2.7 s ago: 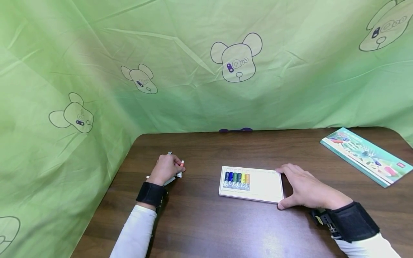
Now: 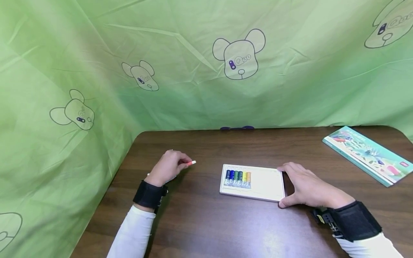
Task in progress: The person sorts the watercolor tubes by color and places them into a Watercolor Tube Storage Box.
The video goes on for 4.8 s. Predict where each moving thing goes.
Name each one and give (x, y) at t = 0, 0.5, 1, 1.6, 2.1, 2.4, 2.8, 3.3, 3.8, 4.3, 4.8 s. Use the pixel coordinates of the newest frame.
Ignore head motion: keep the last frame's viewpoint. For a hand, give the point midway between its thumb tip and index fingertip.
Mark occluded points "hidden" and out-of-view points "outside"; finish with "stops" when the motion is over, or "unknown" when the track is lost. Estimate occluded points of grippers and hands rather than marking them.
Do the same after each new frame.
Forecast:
orange-red watercolor tube: (188, 165) (187, 151) (205, 155) (236, 167) (247, 171) (249, 172) (252, 171) (254, 174) (253, 176) (252, 178) (252, 179)
left hand: (194, 165) (194, 154) (210, 156) (241, 167) (252, 172) (255, 173) (257, 172) (256, 178) (256, 181) (257, 184) (258, 181)

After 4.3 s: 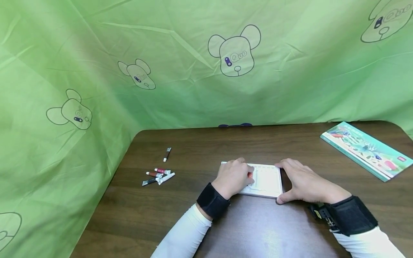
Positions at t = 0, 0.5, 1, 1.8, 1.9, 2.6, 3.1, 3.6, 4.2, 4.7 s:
dark brown watercolor tube: (167, 154) (167, 154) (167, 154) (167, 154) (167, 154) (168, 151) (169, 152) (164, 151) (175, 157) (176, 156)
left hand: (254, 181) (256, 178) (254, 180) (242, 167) (234, 164) (171, 150) (169, 154) (169, 153) (178, 156) (180, 158)

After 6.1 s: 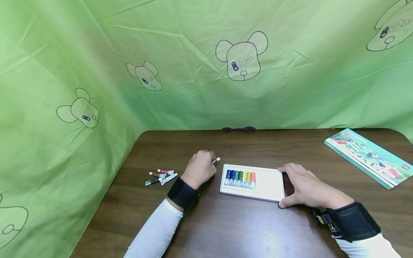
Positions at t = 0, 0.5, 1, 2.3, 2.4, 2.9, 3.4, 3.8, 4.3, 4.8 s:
dark brown watercolor tube: (215, 162) (234, 167) (255, 174) (259, 179) stops
left hand: (217, 165) (238, 172) (256, 181) (264, 184) (264, 183) (264, 184) (262, 181) (240, 175) (179, 171) (154, 176)

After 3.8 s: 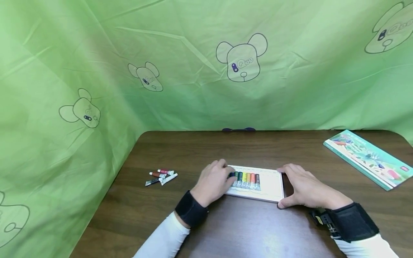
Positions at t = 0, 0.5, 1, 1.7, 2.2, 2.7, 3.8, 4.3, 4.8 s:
left hand: (239, 176) (179, 171) (154, 176) (157, 177) stops

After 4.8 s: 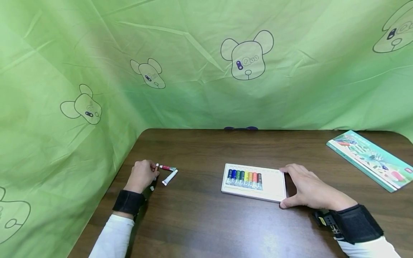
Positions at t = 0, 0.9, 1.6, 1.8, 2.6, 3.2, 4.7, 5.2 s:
reddish-brown watercolor tube: (155, 171) (180, 159) (250, 171) (262, 174) (264, 177) (265, 179) stops
left hand: (159, 174) (183, 162) (253, 175) (264, 179) (271, 182) (270, 187) (239, 171) (175, 164)

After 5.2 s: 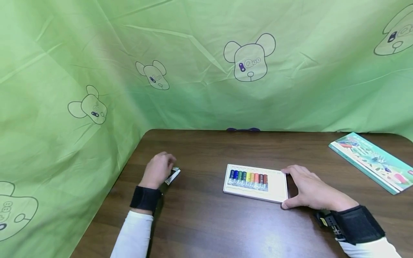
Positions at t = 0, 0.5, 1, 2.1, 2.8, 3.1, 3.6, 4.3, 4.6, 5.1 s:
crimson watercolor tube: (174, 169) (172, 168) (170, 170) (170, 165) (207, 163) (230, 166) (265, 176) hidden hidden hidden
left hand: (178, 164) (173, 170) (174, 167) (173, 167) (210, 166) (235, 169) (267, 181) (278, 184) (279, 188) (279, 191)

